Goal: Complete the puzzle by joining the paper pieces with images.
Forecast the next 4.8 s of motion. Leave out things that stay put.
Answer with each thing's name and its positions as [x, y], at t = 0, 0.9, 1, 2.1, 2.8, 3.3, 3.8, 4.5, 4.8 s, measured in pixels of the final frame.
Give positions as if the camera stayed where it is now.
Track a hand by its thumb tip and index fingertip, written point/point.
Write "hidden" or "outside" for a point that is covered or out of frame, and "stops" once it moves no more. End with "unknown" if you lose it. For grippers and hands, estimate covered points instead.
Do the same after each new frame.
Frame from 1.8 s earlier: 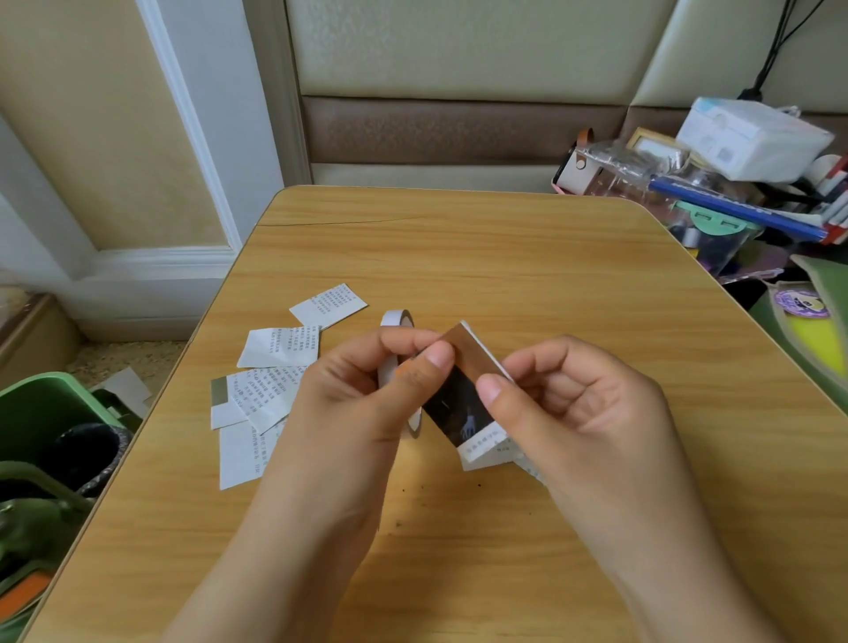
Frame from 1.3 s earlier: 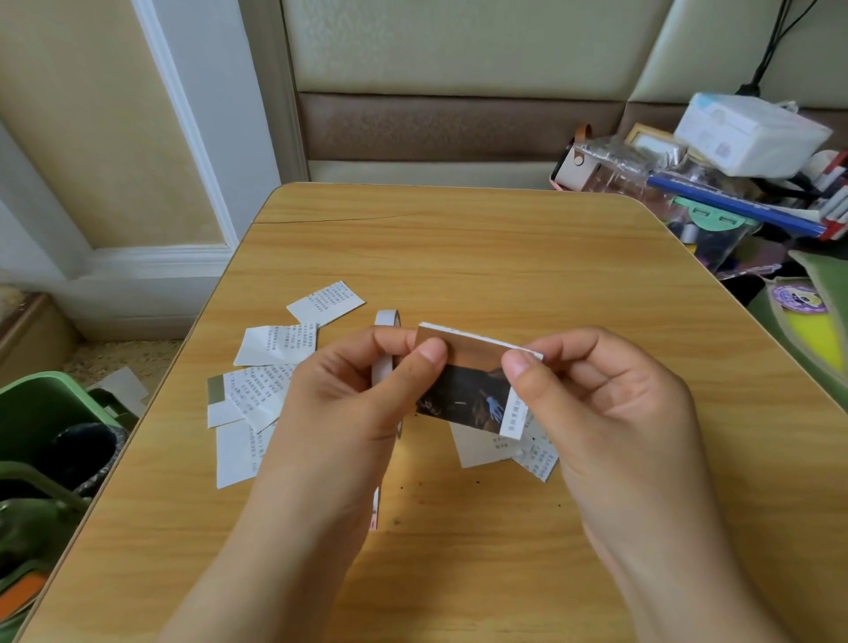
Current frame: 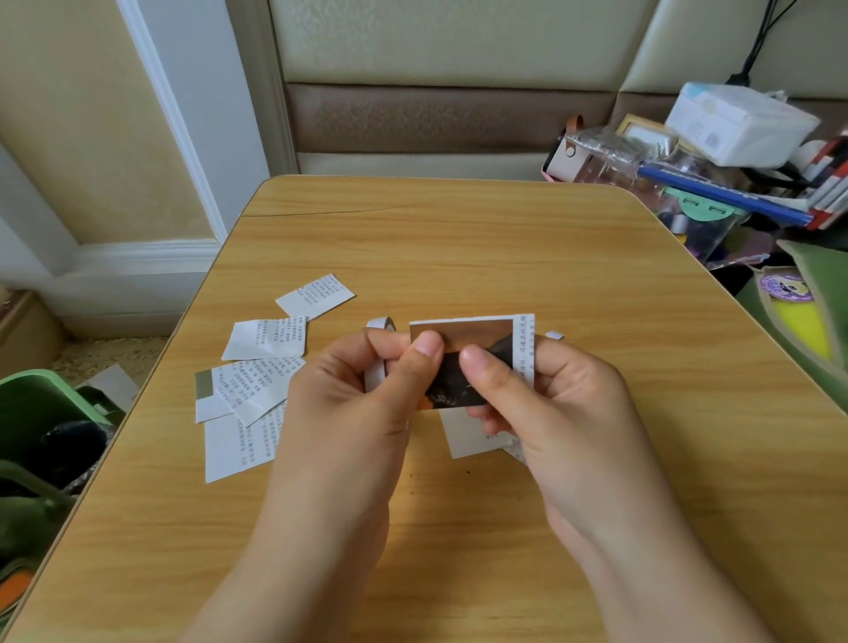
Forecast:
paper piece with dark brown photo: [470, 361] [447, 445] [431, 464] [376, 441] [378, 439] [381, 439] stops
roll of white double-sided tape: [380, 355] [300, 374] [301, 377] [267, 382] stops
small white tape backing scrap: hidden hidden hidden hidden hidden hidden [439, 405] [438, 405] [421, 410]
left hand: [469, 337]/[439, 363] [427, 397]/[371, 412] [425, 419]/[365, 419] [383, 416]/[358, 405] [383, 416]/[361, 398] [383, 415]/[364, 394] [385, 414]/[365, 394] [382, 414]/[358, 400] [380, 414]/[358, 404]
right hand: [458, 353]/[451, 364] [459, 412]/[494, 446] [443, 430]/[482, 466] [358, 415]/[358, 432] [363, 416]/[362, 427] [370, 411]/[377, 429] [395, 400]/[404, 423] [395, 403]/[407, 426] [380, 408]/[395, 429]

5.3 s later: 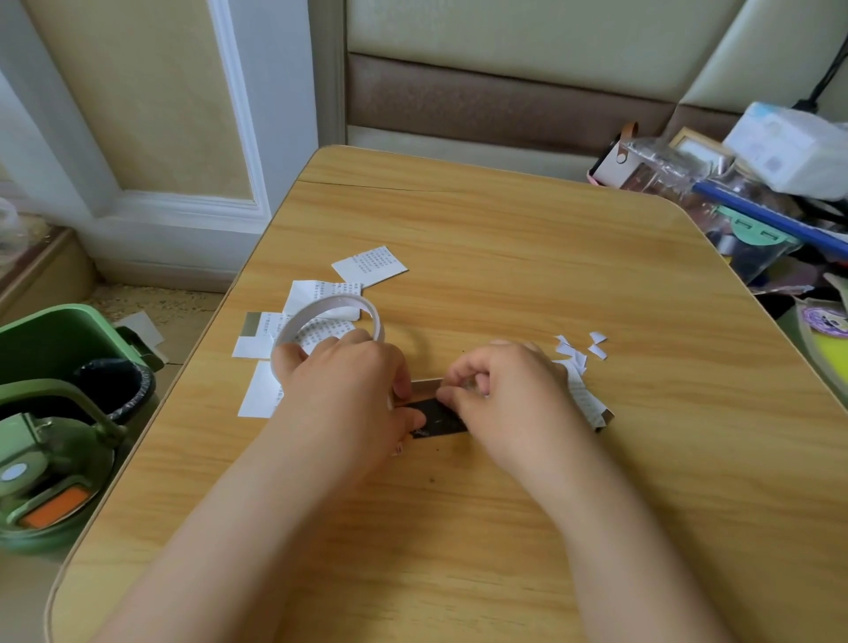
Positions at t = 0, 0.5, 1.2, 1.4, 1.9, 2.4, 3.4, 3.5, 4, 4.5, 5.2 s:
paper piece with dark brown photo: [436, 410] [432, 408] [469, 418] stops
roll of white double-sided tape: [327, 341] [319, 334] [459, 307] [461, 296] [466, 300] [479, 322] [455, 355] [449, 359] [460, 337] [477, 325] [472, 352]
small white tape backing scrap: [494, 382] [517, 376] hidden hidden hidden hidden hidden hidden hidden hidden hidden
small square of white-backed tape: hidden hidden hidden hidden hidden hidden [490, 336] [489, 338] [484, 347] [513, 288] [502, 291]
left hand: [427, 388]/[406, 377] [414, 378]/[401, 368] [459, 345]/[475, 283] [489, 340]/[507, 300] [500, 349]/[545, 301] [502, 344]/[514, 352] [490, 356]/[482, 394] [490, 354]/[484, 382] [470, 309]/[475, 351] [493, 323]/[507, 224] [481, 331]/[521, 310]
right hand: [427, 378]/[436, 392] [515, 380]/[520, 391] [494, 337]/[500, 280] [504, 332]/[503, 280] [521, 334]/[525, 292] [505, 340]/[524, 339] [498, 350]/[495, 354] [497, 352]/[493, 353] [505, 351]/[489, 358] [565, 376]/[510, 288] [541, 378]/[497, 286]

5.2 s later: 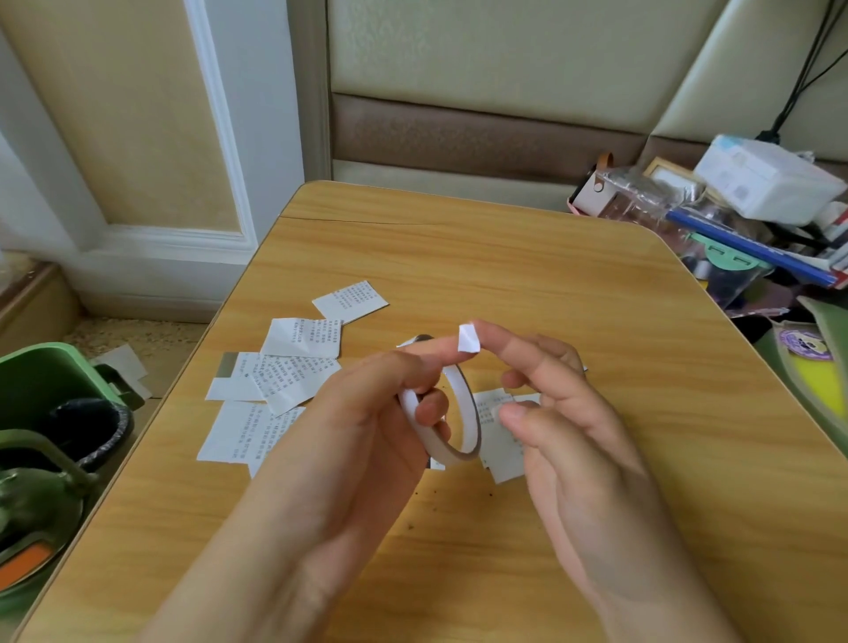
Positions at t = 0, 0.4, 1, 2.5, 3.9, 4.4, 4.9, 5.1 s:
roll of white double-sided tape: [440, 400] [455, 415] [416, 372] [454, 340] [463, 347] [473, 356] stops
small square of white-backed tape: [468, 338] [467, 340] [450, 312] [539, 372] [533, 379] stops
left hand: [448, 379]/[489, 355] [437, 372]/[479, 359] [420, 376]/[466, 336] [522, 425]/[569, 362] [523, 421]/[562, 379] [534, 415]/[562, 375] [524, 416]/[561, 383] [524, 413]/[556, 370]
right hand: [508, 427]/[462, 334] [525, 400]/[465, 327] [527, 380]/[491, 339] [513, 385]/[518, 394] [517, 390]/[518, 405] [515, 383]/[516, 389] [519, 393]/[517, 404] [517, 391]/[516, 406]

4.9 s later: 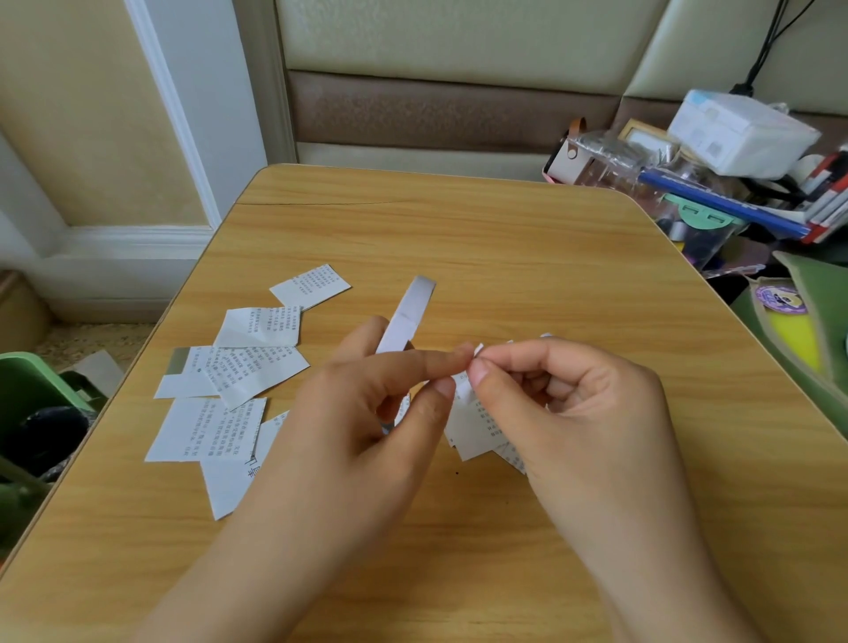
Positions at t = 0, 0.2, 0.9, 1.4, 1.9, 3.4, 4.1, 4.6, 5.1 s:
roll of white double-sided tape: [404, 327] [406, 330] [405, 329] [411, 336] [414, 339] [424, 348] [432, 362] [423, 349] [427, 345]
left hand: [469, 389]/[506, 351] [468, 386]/[499, 338] [465, 386]/[510, 351] [459, 382]/[500, 338] [464, 384]/[510, 350] [469, 386]/[515, 336] [468, 385]/[514, 342] [465, 379]/[505, 326] [474, 387]/[516, 330]
right hand: [466, 365]/[462, 377] [465, 364]/[461, 380] [460, 360]/[457, 371] [463, 367]/[459, 367] [458, 360]/[459, 367] [462, 367]/[467, 376] [468, 361]/[473, 377] [471, 362]/[465, 355] [479, 362]/[470, 367]

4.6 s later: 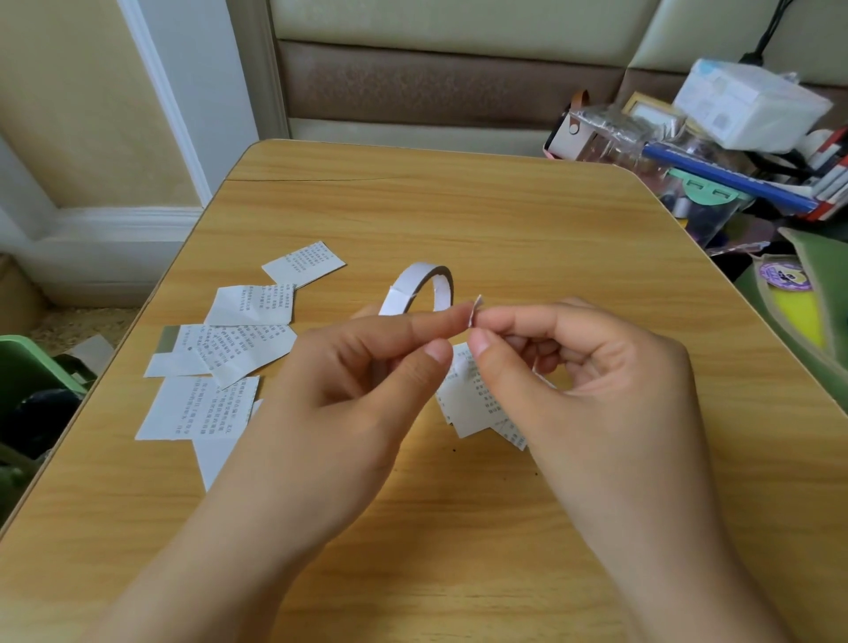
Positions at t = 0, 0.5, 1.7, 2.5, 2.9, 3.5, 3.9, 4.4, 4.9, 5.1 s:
roll of white double-sided tape: [416, 318] [420, 315] [406, 336] [397, 337] [381, 332] [374, 333] [368, 333] [375, 336] stops
small white tape backing scrap: [462, 367] [462, 367] [462, 367] [462, 367] [462, 367] [463, 367] [474, 322] stops
small square of white-backed tape: [476, 310] [482, 311] [489, 326] [546, 323] [548, 329] hidden hidden hidden hidden hidden
left hand: [460, 349]/[502, 293] [470, 358]/[514, 297] [453, 335]/[506, 318] [434, 330]/[482, 301] [416, 322]/[468, 289] [409, 315]/[458, 288] [409, 318]/[456, 294] [404, 299]/[461, 326] [421, 293]/[471, 314] [409, 296]/[474, 317]
right hand: [467, 334]/[461, 325] [475, 334]/[466, 338] [493, 348]/[486, 349] [543, 327]/[549, 325] [563, 325]/[551, 319] [491, 326]/[472, 333] [504, 321]/[479, 319] [458, 318]/[440, 317] [474, 340]/[463, 316] [466, 327]/[466, 284]

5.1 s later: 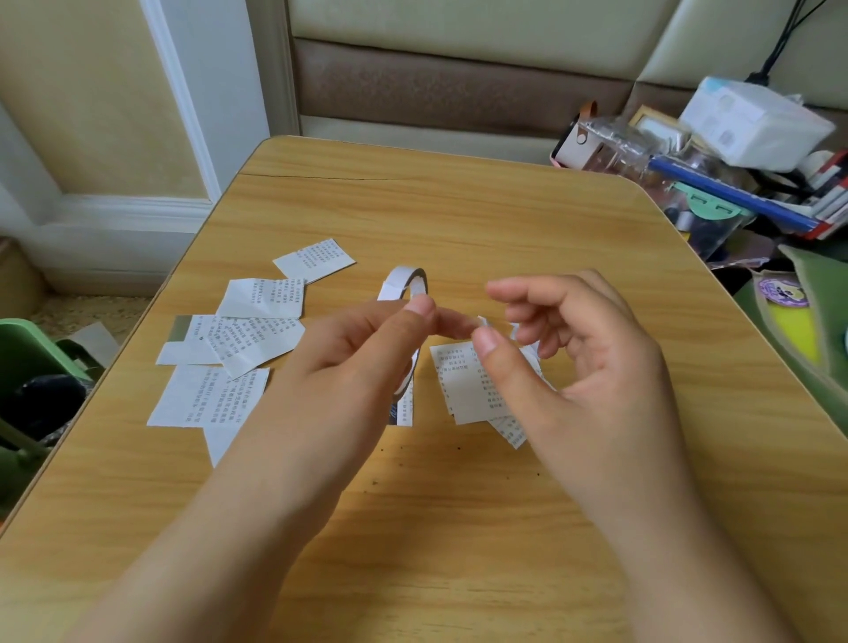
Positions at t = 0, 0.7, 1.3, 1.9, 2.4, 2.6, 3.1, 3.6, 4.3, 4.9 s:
paper piece with dark brown photo: [399, 412] [400, 405] [400, 400] [398, 376] [389, 375] [400, 373] [400, 373] [400, 373] hidden hidden
roll of white double-sided tape: [401, 331] [380, 284] [335, 327] [328, 329] [330, 326] [337, 331] [339, 334] [341, 336] [368, 340] [359, 340]
text paper piece with dark stripe: [474, 387] [474, 387] [470, 387] [461, 419] [453, 444] [458, 433] [452, 434] [455, 434] [462, 432] [464, 432]
left hand: [433, 294]/[489, 318] [454, 300]/[485, 328] [391, 363]/[407, 360] [396, 353]/[423, 329] [386, 360]/[416, 313] [418, 387]/[412, 363] [435, 401]/[403, 379] [436, 401]/[412, 379] [468, 403]/[432, 394] [460, 408]/[418, 407]
right hand: [482, 328]/[482, 286] [464, 357]/[461, 367] [449, 419]/[497, 270] [494, 360]/[522, 245] [475, 411]/[508, 278] [480, 406]/[502, 280] [495, 440]/[458, 449] [491, 432]/[453, 436] [487, 430]/[452, 423] [498, 423]/[456, 408]

